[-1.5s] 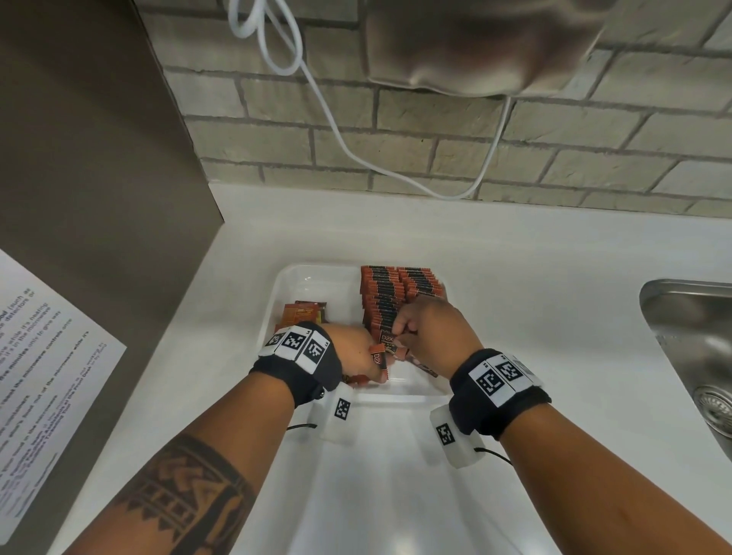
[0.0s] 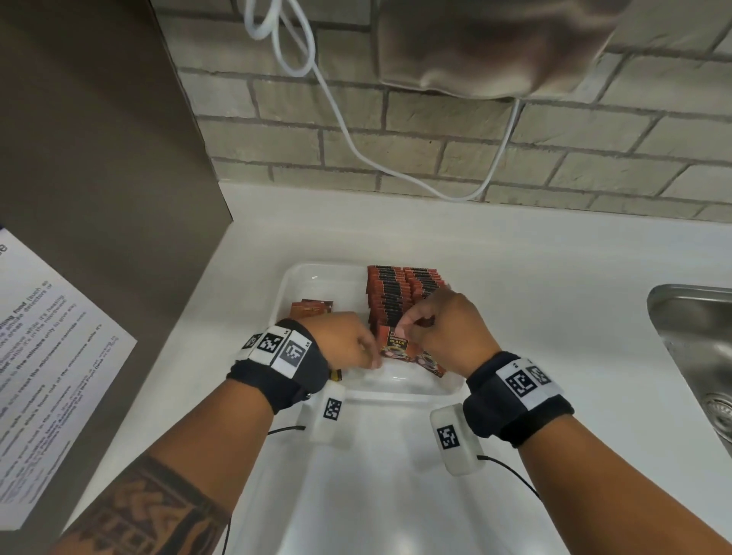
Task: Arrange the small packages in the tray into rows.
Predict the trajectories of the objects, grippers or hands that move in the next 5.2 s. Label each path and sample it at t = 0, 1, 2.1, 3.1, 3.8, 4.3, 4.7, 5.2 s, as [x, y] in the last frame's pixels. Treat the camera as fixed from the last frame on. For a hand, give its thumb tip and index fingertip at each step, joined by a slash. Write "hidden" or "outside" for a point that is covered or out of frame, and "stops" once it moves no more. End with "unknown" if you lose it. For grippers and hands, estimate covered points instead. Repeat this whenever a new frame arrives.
bunch of orange coffee sachets: [310, 309] [310, 309] [291, 325] [333, 252] [278, 276] [233, 267] [232, 270] [259, 282]
few orange-brown coffee sachets: hidden hidden hidden [307, 331] [307, 331] [293, 322] [304, 302] [320, 273]
left hand: [377, 363]/[377, 367] [392, 379]/[399, 367] [293, 341]/[280, 296] [293, 323]/[290, 301] [279, 254]/[288, 239] [238, 246]/[245, 231] [240, 252]/[245, 236] [269, 260]/[270, 248]
right hand: [405, 328]/[399, 334] [404, 327]/[402, 331] [315, 338]/[298, 310] [331, 244]/[337, 255] [323, 287]/[324, 289] [306, 349]/[312, 334] unknown

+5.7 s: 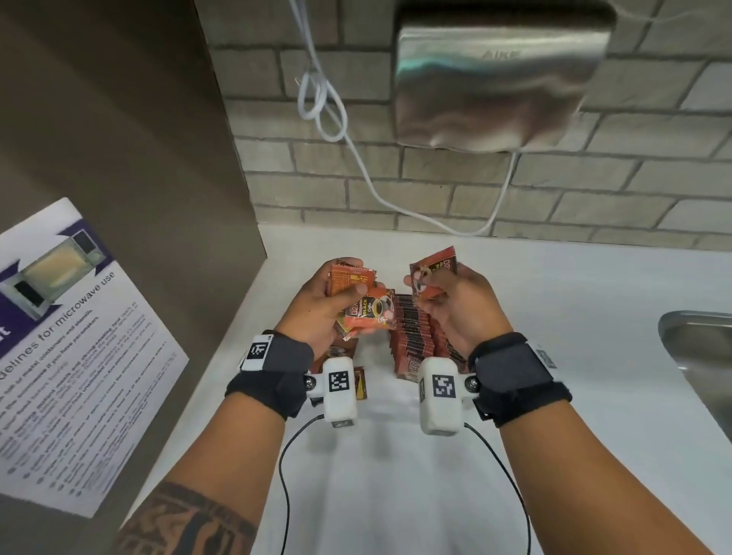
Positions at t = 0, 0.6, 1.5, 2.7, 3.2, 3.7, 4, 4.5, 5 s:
bunch of orange coffee sachets: [357, 298] [359, 307] [360, 294] [364, 290] [357, 293] [362, 281] [364, 279] [360, 274] [376, 284]
few orange-brown coffee sachets: [433, 272] [408, 300] [403, 285] [407, 285] [420, 275] [420, 277] [404, 284] [414, 290] [419, 298]
left hand: [367, 290]/[363, 268] [377, 308]/[372, 285] [381, 291]/[374, 278] [368, 279]/[371, 267] [357, 277]/[366, 278] [373, 288]/[374, 265] [372, 271]/[377, 263] [359, 279]/[373, 262] [376, 298]/[380, 288]
right hand: [425, 282]/[420, 273] [393, 311]/[405, 285] [375, 290]/[382, 278] [387, 301]/[385, 277] [397, 279]/[398, 267] [376, 293]/[397, 265] [384, 300]/[382, 272] [403, 285]/[398, 272] [395, 261]/[396, 286]

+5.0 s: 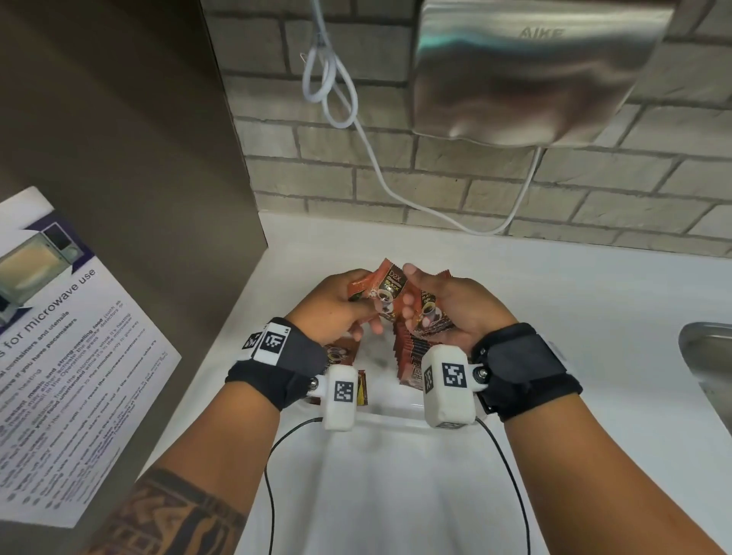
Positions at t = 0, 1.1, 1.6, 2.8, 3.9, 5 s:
bunch of orange coffee sachets: [383, 288] [402, 303] [392, 308] [371, 290] [346, 333] [356, 316]
left hand: [382, 303]/[386, 292] [387, 315]/[390, 261] [392, 326]/[415, 276] [398, 296]/[398, 276] [368, 328]/[359, 331] [362, 326]/[365, 324]
right hand: [405, 265]/[405, 293] [376, 298]/[373, 285] [371, 297]/[366, 292] [385, 275]/[387, 262] [375, 297]/[379, 303] [375, 281]/[375, 277]

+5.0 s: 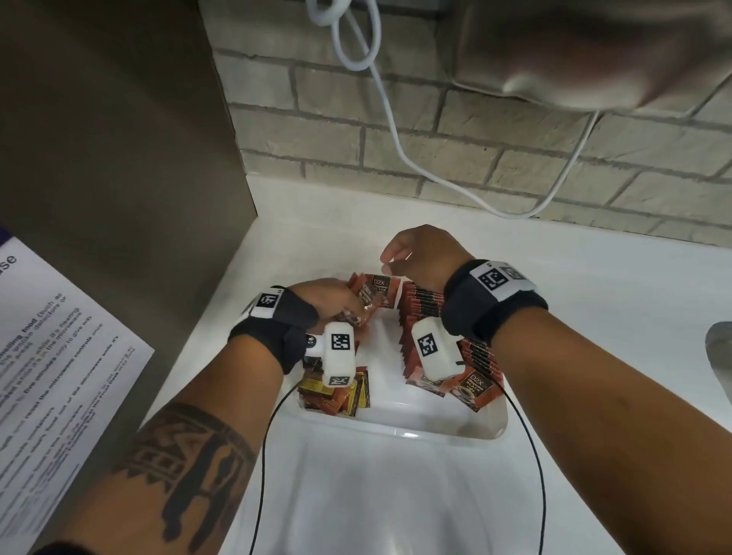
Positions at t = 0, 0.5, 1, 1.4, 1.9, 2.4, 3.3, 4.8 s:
bunch of orange coffee sachets: [359, 307] [357, 278] [349, 322] [361, 328] [360, 329] [360, 290] [358, 329] [360, 281]
orange coffee sachet: hidden [371, 278] [381, 291] [379, 291] [382, 291] hidden hidden hidden
left hand: [367, 319]/[369, 316] [380, 316]/[386, 290] [376, 323]/[365, 320] [381, 322]/[368, 331] [384, 328]/[370, 328] [390, 305]/[387, 292] [386, 335]/[371, 333] [382, 312]/[387, 293]
right hand: [384, 268]/[384, 264] [376, 265]/[378, 262] [397, 276]/[388, 285] [395, 278]/[397, 288] [395, 269]/[388, 272] [381, 281]/[382, 271] [397, 276]/[396, 275] [382, 277]/[382, 270]

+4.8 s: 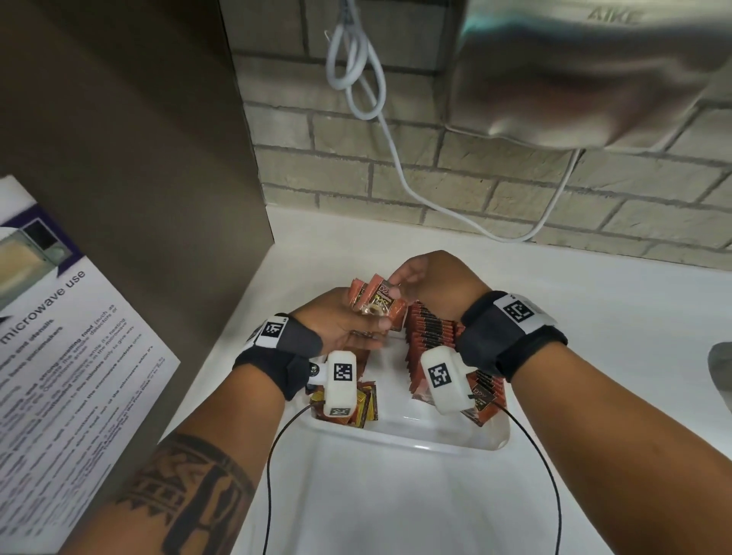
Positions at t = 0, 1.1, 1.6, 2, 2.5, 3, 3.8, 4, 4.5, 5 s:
bunch of orange coffee sachets: [368, 299] [366, 347] [368, 347] [367, 313] [366, 294] [354, 338] [367, 345] [366, 346] hidden hidden
orange coffee sachet: hidden hidden hidden [375, 308] [385, 290] [388, 315] [383, 313] [384, 313] hidden hidden
left hand: [389, 326]/[393, 310] [383, 340]/[378, 339] [390, 339]/[376, 346] [380, 334]/[386, 328] [393, 322]/[396, 298] [383, 340]/[365, 353] [394, 342]/[383, 346] [388, 345]/[384, 348] [386, 331]/[398, 314] [376, 340]/[355, 346]
right hand: [388, 294]/[389, 288] [402, 297]/[406, 304] [401, 297]/[395, 301] [383, 298]/[385, 294] [390, 278]/[391, 279] [401, 294]/[394, 300] [398, 296]/[393, 301] [400, 295]/[391, 300] [384, 293]/[385, 293] [409, 279]/[394, 287]

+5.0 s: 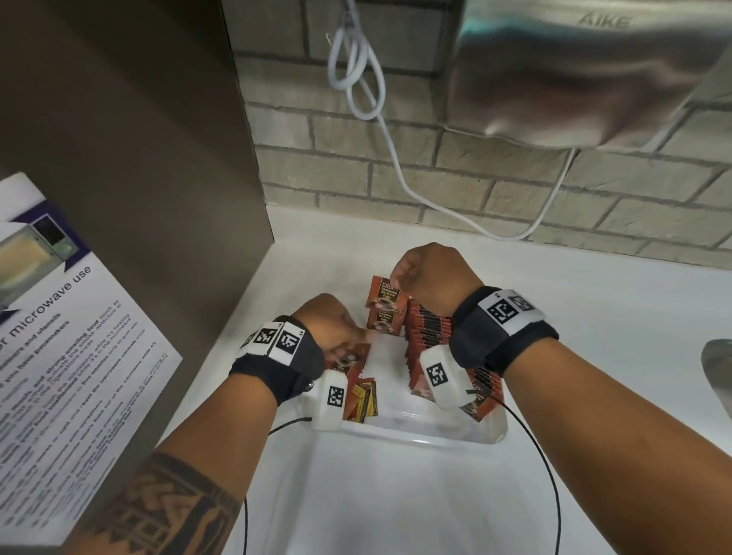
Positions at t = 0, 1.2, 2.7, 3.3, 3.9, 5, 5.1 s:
pile of orange and yellow sachets: [358, 391] [358, 391] [350, 398] [344, 390] [365, 349] [417, 342] [400, 331]
orange coffee sachet: [385, 293] [386, 311] [386, 321] [386, 321] [386, 321] hidden hidden
left hand: [376, 336]/[355, 343] [381, 342]/[385, 340] [334, 393]/[346, 364] [336, 380]/[341, 353] [360, 334]/[362, 327] [395, 302]/[391, 279] [393, 303]/[386, 274]
right hand: [408, 276]/[393, 284] [402, 292]/[389, 297] [362, 398]/[378, 380] [353, 399]/[370, 380] [369, 374]/[373, 353] [409, 315]/[413, 315] [401, 318]/[408, 317]

